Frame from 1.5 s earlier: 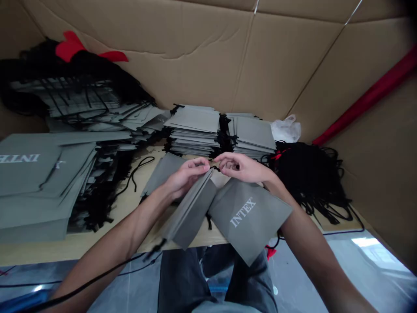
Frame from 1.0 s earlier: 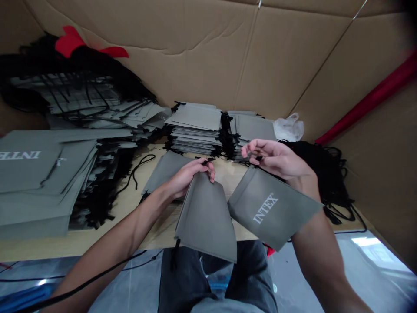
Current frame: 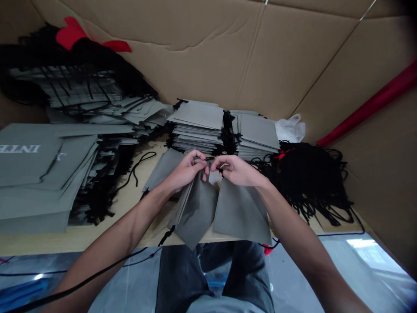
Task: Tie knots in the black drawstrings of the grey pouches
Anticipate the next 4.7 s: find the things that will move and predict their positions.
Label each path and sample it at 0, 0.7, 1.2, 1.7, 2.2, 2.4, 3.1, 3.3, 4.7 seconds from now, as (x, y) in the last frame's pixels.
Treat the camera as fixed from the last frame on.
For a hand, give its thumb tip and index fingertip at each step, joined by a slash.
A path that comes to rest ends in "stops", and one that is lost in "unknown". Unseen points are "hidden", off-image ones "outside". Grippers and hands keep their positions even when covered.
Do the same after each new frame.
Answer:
bunch of grey drawstring pouches: (194, 209) (197, 211) (195, 211) (199, 208) (201, 207) (202, 207) (201, 206) (201, 206) (205, 202)
left hand: (210, 162)/(205, 160) (218, 170)/(211, 166) (217, 170)/(213, 170) (212, 163)/(213, 165) (215, 165)/(211, 165) (214, 167)/(212, 165) (216, 169)/(212, 164) (215, 167)/(212, 164) (212, 162)/(209, 159)
right hand: (225, 174)/(212, 171) (214, 177)/(214, 165) (211, 178)/(211, 169) (215, 170)/(213, 171) (215, 175)/(219, 167) (215, 174)/(218, 168) (215, 173)/(216, 168) stops

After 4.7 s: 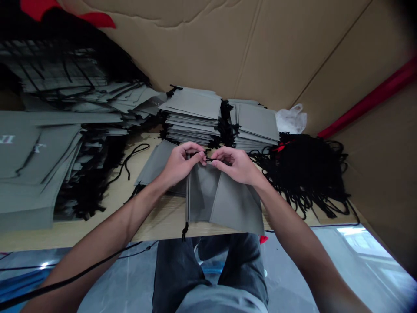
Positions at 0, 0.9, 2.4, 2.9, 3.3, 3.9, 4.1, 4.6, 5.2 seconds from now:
bunch of grey drawstring pouches: (201, 196) (197, 203) (196, 204) (195, 205) (191, 215) (186, 219) (186, 217) (188, 220) (191, 215)
grey INTEX drawstring pouch: (237, 203) (239, 203) (235, 202) (235, 202) (233, 206) (217, 185) (220, 180) (221, 179) (217, 170)
left hand: (208, 154)/(205, 151) (212, 161)/(209, 163) (211, 159)/(207, 164) (212, 168)/(210, 162) (221, 178)/(214, 177) (210, 169)/(207, 163) (204, 161)/(202, 153) (203, 161)/(198, 154) (197, 156)/(190, 153)
right hand: (212, 163)/(211, 160) (213, 162)/(212, 161) (215, 164)/(215, 160) (215, 166)/(214, 160) (214, 166)/(214, 161) (229, 172)/(222, 154) (251, 154)/(241, 148) (255, 166)/(247, 155) (266, 143)/(269, 135)

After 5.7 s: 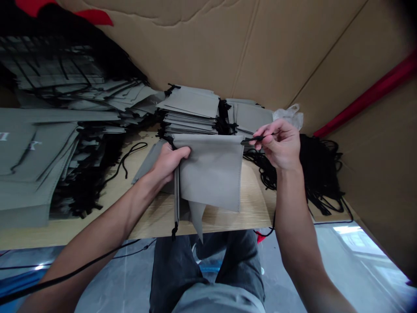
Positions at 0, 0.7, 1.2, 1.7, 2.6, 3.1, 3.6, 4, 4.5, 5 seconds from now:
bunch of grey drawstring pouches: (187, 209) (173, 215) (179, 220) (181, 220) (186, 219) (175, 218) (179, 211) (188, 212) (191, 209) (193, 205)
grey INTEX drawstring pouch: (210, 170) (246, 208) (236, 215) (236, 214) (235, 210) (242, 192) (247, 180) (238, 191) (240, 188) (241, 187)
left hand: (190, 154)/(190, 149) (216, 163)/(220, 171) (221, 173)/(220, 177) (220, 172)/(220, 178) (217, 166)/(220, 175) (213, 156)/(218, 179) (217, 175)/(212, 177) (217, 168)/(215, 172) (213, 159)/(213, 160) (213, 163)/(210, 158)
right hand: (262, 138)/(266, 137) (229, 157)/(229, 156) (213, 165)/(215, 164) (214, 163)/(216, 164) (221, 162)/(218, 163) (242, 144)/(245, 143) (262, 140)/(268, 135) (214, 171)/(211, 162) (219, 160)/(221, 161) (220, 160)/(222, 162)

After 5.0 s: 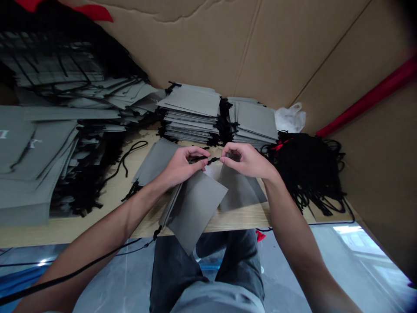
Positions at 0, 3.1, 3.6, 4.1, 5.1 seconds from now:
bunch of grey drawstring pouches: (194, 204) (140, 192) stops
grey INTEX drawstring pouch: (242, 186) (250, 182) stops
small stack of grey pouches: (157, 160) (180, 169) (184, 171) stops
left hand: (214, 162)/(211, 157) (149, 158)/(152, 158) (167, 154)/(154, 162) stops
right hand: (221, 160)/(223, 161) (200, 164)/(204, 162) (202, 165)/(205, 159) (209, 200)/(198, 200) (211, 176)/(210, 169)

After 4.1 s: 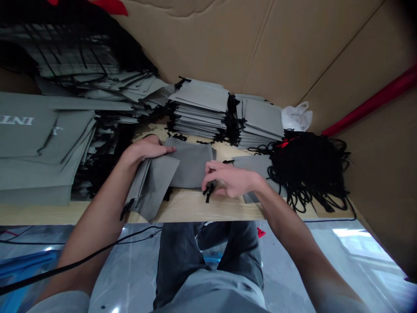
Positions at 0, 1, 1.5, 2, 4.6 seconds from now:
small stack of grey pouches: (191, 164) (190, 164) (190, 163) (192, 160) (201, 171)
left hand: (176, 150)/(162, 157) (177, 150)/(163, 156) (177, 150)/(166, 157) (175, 150)/(166, 155) (176, 139)/(167, 146)
right hand: (215, 192)/(205, 191) (218, 170)/(216, 163) (211, 173)/(215, 173) (214, 159)/(216, 156) (224, 140)/(217, 157)

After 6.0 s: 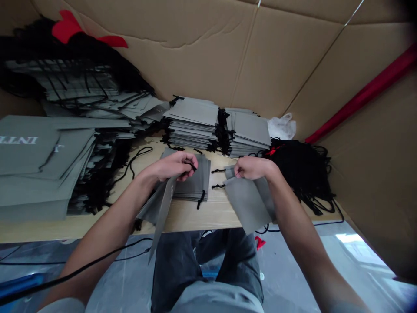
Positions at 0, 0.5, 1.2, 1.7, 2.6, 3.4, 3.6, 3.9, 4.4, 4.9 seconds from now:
bunch of grey drawstring pouches: (160, 204) (170, 204) (200, 202) (173, 200) (183, 203) (187, 199) (185, 199) (184, 201) (167, 197) (155, 205)
grey INTEX drawstring pouch: (233, 173) (233, 172) (243, 155) (246, 157) (251, 168) stops
grey INTEX drawstring pouch: (250, 203) (248, 202) (248, 202) (248, 202) (229, 195) (248, 200) (255, 194) (298, 180) (227, 199) (231, 206)
left hand: (192, 175)/(196, 169) (195, 162)/(195, 156) (202, 168)/(206, 162) (206, 163)/(198, 164) (206, 162)/(203, 160) (205, 161)/(202, 160) (205, 160)/(202, 161) (203, 161)/(203, 160) (198, 158)/(194, 157) (192, 172)/(188, 169)
right hand: (243, 176)/(241, 181) (232, 167)/(229, 166) (255, 132)/(248, 129) (248, 141)/(240, 133) (215, 171)/(211, 167) (225, 188)/(224, 184) (261, 169)/(257, 170) (223, 169)/(220, 162) (215, 172)/(211, 171) (213, 182)/(212, 179)

